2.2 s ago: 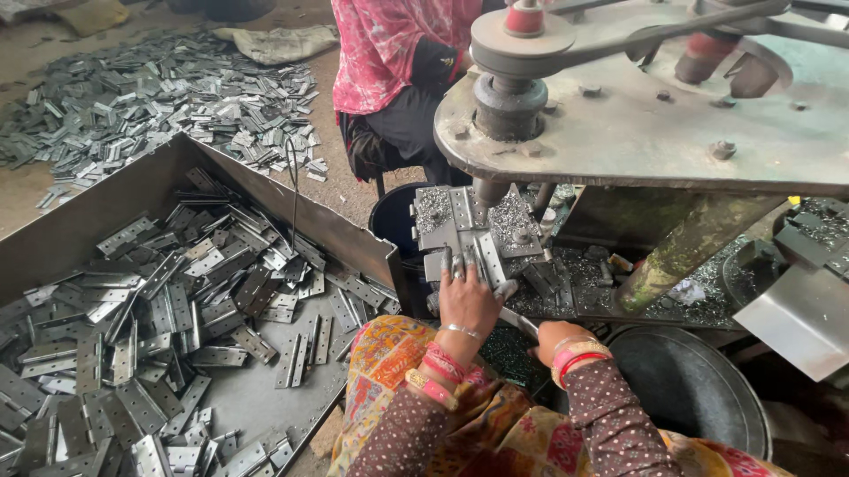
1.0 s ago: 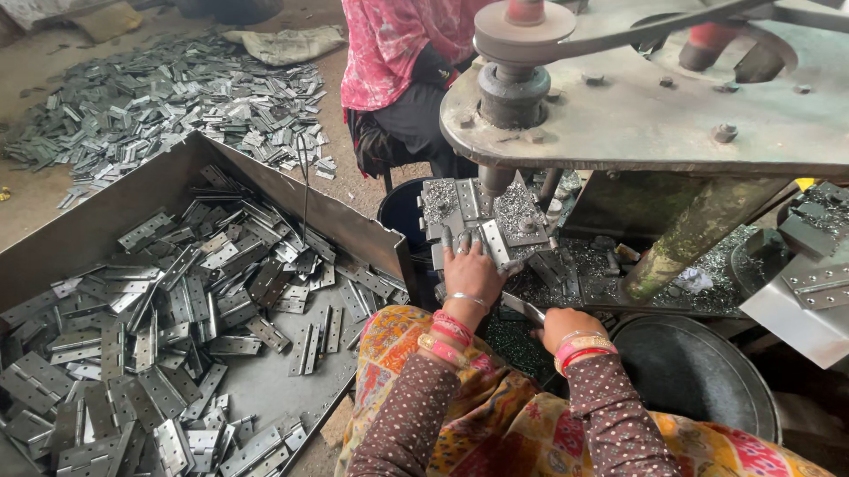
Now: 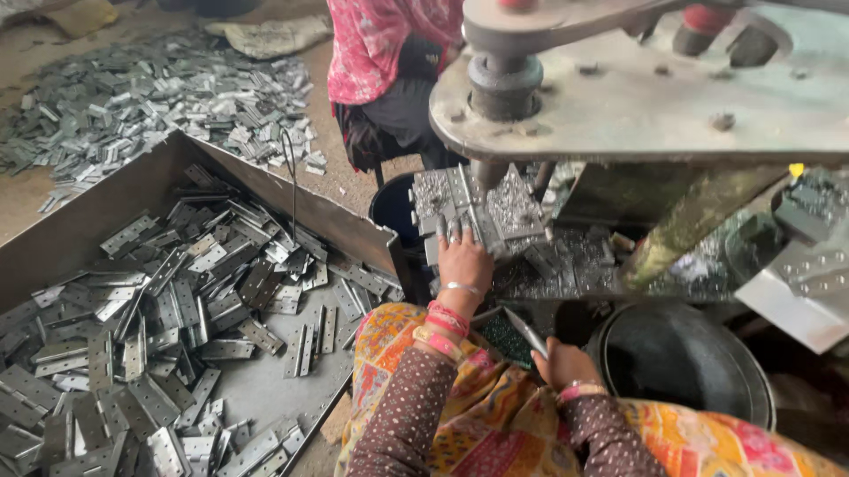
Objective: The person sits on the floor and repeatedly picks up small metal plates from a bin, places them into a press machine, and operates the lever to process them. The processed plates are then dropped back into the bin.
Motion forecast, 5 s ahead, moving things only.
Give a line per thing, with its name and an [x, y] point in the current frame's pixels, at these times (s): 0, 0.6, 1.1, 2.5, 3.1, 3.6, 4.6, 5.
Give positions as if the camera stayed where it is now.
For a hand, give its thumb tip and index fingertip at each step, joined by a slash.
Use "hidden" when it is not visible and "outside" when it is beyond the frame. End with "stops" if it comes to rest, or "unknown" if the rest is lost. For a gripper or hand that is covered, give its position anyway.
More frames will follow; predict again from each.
steel hinge plate: [474, 224] [471, 218] [468, 207] [466, 190] [502, 259] [476, 243] [470, 230] [467, 221]
left hand: [489, 258]/[475, 253] [484, 242]/[476, 248] [480, 229]/[474, 233] [471, 221]/[467, 229] [494, 278]/[491, 263] [469, 259]/[461, 243] [480, 256]/[467, 246] [479, 247]/[470, 246]
right hand: [534, 358]/[550, 357] [530, 360]/[547, 359] [528, 355]/[548, 357] [530, 353]/[547, 354] [553, 302]/[572, 294] [547, 310]/[562, 304] [520, 355]/[539, 354] [525, 347]/[546, 338]

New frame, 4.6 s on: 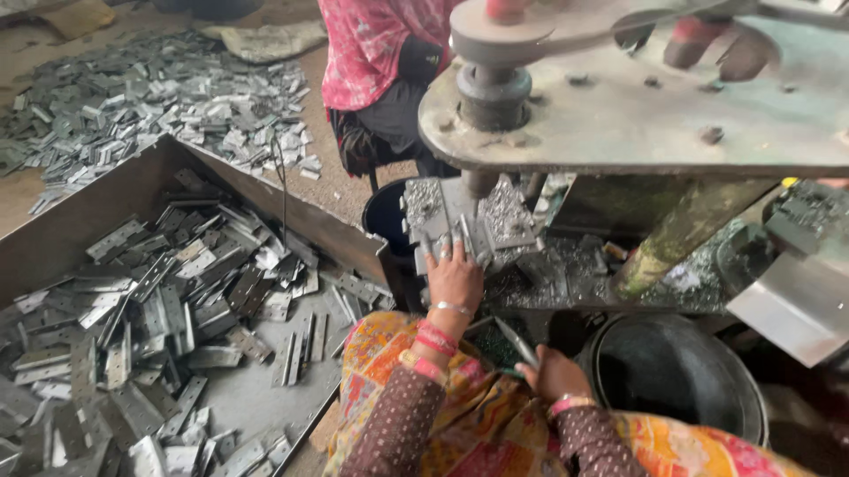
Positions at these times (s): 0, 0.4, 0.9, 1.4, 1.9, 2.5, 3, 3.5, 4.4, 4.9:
metal press lever handle: [521, 346] [523, 330] [525, 334] [519, 341] [526, 350] [533, 333] [530, 331] [522, 331] [522, 342] [525, 342]
steel hinge plate: [466, 238] [463, 229] [461, 226] [457, 217] [456, 207] [461, 209] [461, 209] [461, 209] [457, 193] [456, 189]
steel hinge plate: [288, 359] [288, 359] [288, 359] [288, 359] [288, 359] [289, 352] [340, 245] [442, 259] [467, 236] [464, 230]
left hand: [477, 264]/[464, 254] [476, 254]/[467, 254] [474, 248]/[474, 233] [472, 253]/[468, 249] [474, 252]/[471, 254] [301, 372]/[289, 367] [338, 288]/[334, 262] [444, 283]/[423, 261] [480, 263]/[469, 256] [482, 251]/[469, 248]
right hand: [518, 362]/[538, 361] [524, 355]/[544, 345] [525, 357]/[547, 350] [520, 362]/[540, 359] [526, 370]/[545, 367] [539, 346]/[555, 344] [536, 349]/[550, 336] [526, 350]/[541, 341] [524, 366]/[540, 365] [527, 362]/[549, 357]

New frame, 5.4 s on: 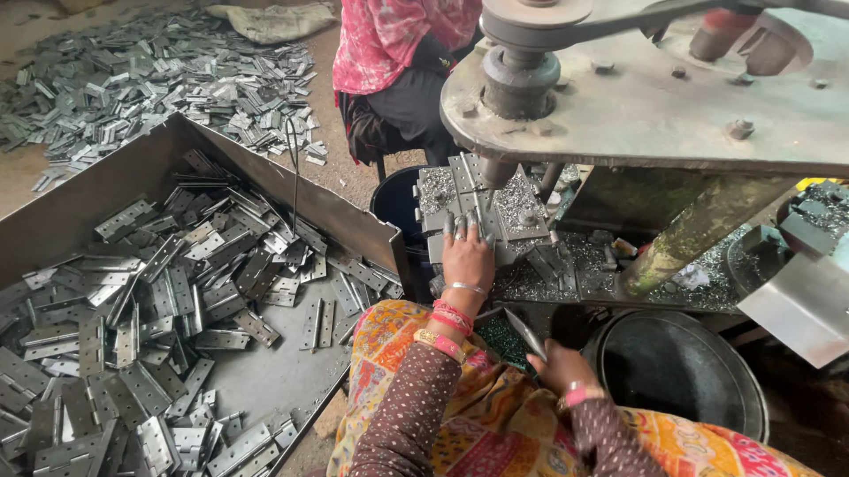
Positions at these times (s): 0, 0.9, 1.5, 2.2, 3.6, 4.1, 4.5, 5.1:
metal press lever handle: [528, 335] [529, 328] [524, 308] [531, 309] [526, 316] [531, 322] [527, 335] [532, 336]
steel hinge plate: [478, 212] [477, 208] [476, 211] [456, 222] [475, 218] [476, 214] [475, 204] [470, 194]
left hand: [492, 240]/[481, 241] [486, 230]/[477, 233] [490, 236]/[479, 243] [470, 247]/[471, 239] [489, 238]/[477, 225] [490, 231]/[475, 231] [487, 240]/[479, 245] [479, 244]/[474, 243]
right hand: [530, 353]/[549, 349] [533, 347]/[551, 341] [535, 309]/[552, 309] [553, 289]/[563, 285] [532, 344]/[550, 335] [532, 345]/[551, 336] [530, 365]/[547, 360] [536, 361]/[554, 357]

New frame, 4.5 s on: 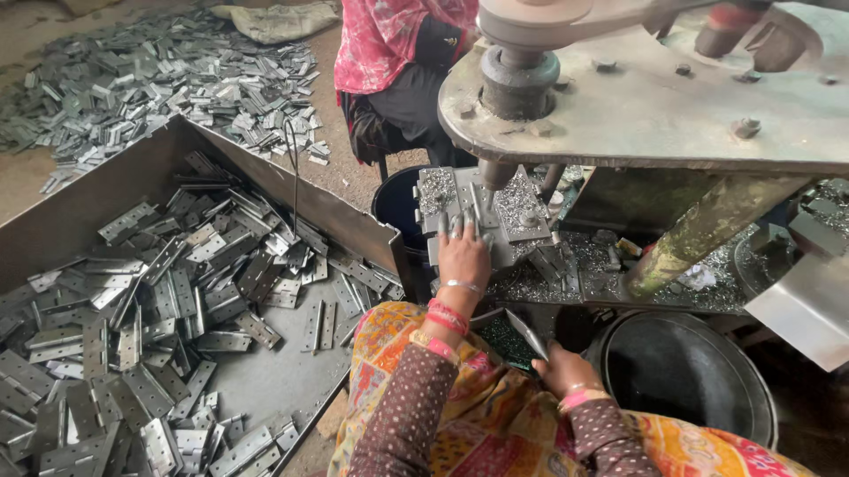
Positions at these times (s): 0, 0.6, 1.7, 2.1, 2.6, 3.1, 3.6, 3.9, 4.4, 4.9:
steel hinge plate: [475, 205] [471, 195] [474, 198] [474, 198] [474, 198] [474, 198] [470, 188] [470, 190] [471, 186] [469, 171]
steel hinge plate: [318, 326] [318, 326] [302, 343] [335, 364] [444, 242] [482, 245] [480, 233] [479, 233] [480, 230] [480, 212]
left hand: [488, 241]/[480, 247] [480, 246]/[476, 244] [300, 342]/[297, 336] [333, 348]/[325, 341] [428, 244]/[426, 226] [494, 268]/[477, 265] [500, 253]/[479, 252] [498, 255]/[479, 250] [495, 261]/[482, 252] [495, 242]/[480, 242]
right hand: [532, 367]/[550, 362] [538, 363]/[557, 359] [552, 334]/[561, 337] [553, 341]/[559, 333] [544, 343]/[551, 333] [538, 347]/[555, 345] [529, 359]/[548, 356] [531, 356]/[552, 352] [532, 361]/[548, 355] [536, 366]/[551, 358]

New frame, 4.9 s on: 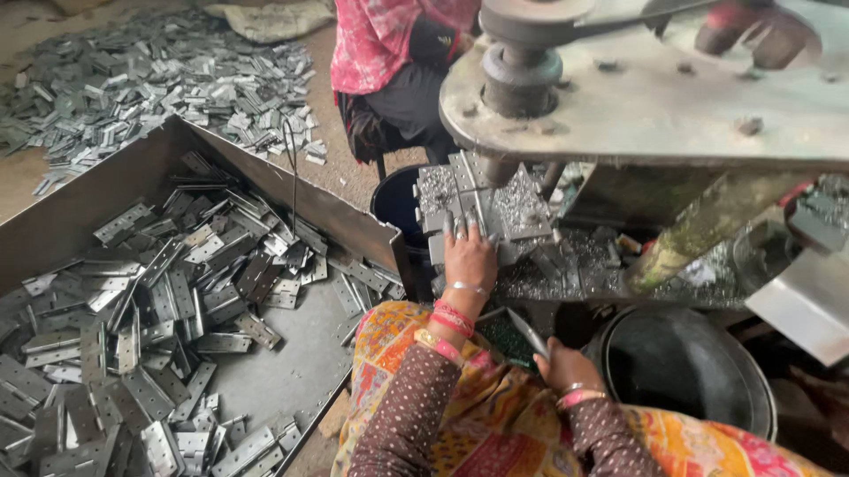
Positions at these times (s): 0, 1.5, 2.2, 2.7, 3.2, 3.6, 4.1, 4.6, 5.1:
steel hinge plate: [479, 212] [489, 237] [467, 239] [483, 238] [478, 231] [474, 226] [471, 219] [468, 226] [471, 220]
left hand: [493, 241]/[479, 241] [499, 271]/[492, 266] [473, 260]/[471, 233] [502, 258]/[482, 251] [493, 255]/[481, 249] [486, 254]/[476, 249] [486, 242]/[476, 243] [486, 256]/[470, 255] [486, 251]/[477, 249]
right hand: [534, 364]/[549, 355] [551, 304]/[567, 299] [551, 302]/[570, 295] [544, 309]/[560, 308] [525, 344]/[550, 345] [526, 353]/[545, 348] [527, 344]/[548, 339] [525, 347]/[543, 341] [529, 352]/[546, 349]

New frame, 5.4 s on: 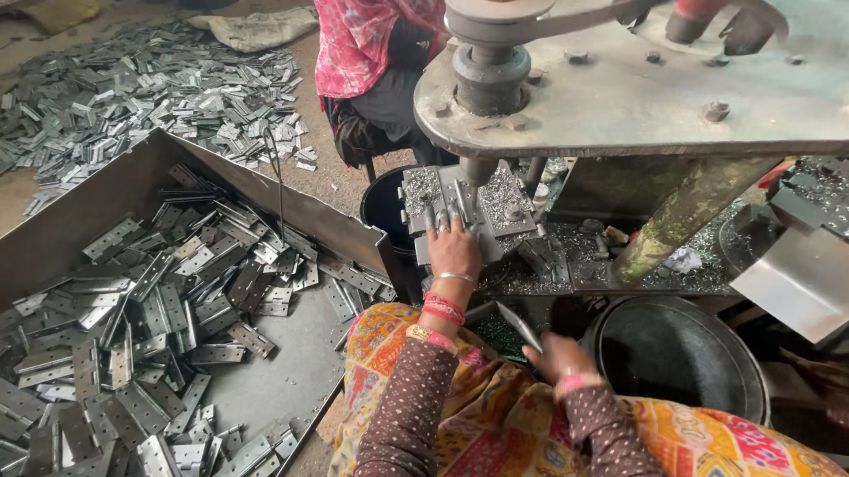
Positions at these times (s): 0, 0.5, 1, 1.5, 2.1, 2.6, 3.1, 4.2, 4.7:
metal press lever handle: [521, 327] [525, 314] [543, 337] [541, 321] [536, 313] [535, 314] [533, 317] [539, 328] [518, 304]
steel hinge plate: [341, 301] [341, 301] [341, 301] [348, 273] [312, 348] [304, 352] [300, 339] [351, 330] [539, 321]
left hand: [475, 231]/[466, 232] [476, 223]/[465, 225] [399, 250]/[394, 245] [366, 285]/[371, 271] [308, 356]/[305, 343] [295, 360]/[296, 346] [293, 353]/[289, 338] [351, 364]/[340, 347] [522, 354]/[521, 325]
right hand: [525, 348]/[544, 343] [526, 335]/[547, 330] [543, 352]/[564, 347] [555, 347]/[577, 342] [551, 339]/[576, 335] [548, 337]/[573, 333] [544, 341]/[568, 339] [536, 343]/[543, 319] [552, 314]/[543, 305]

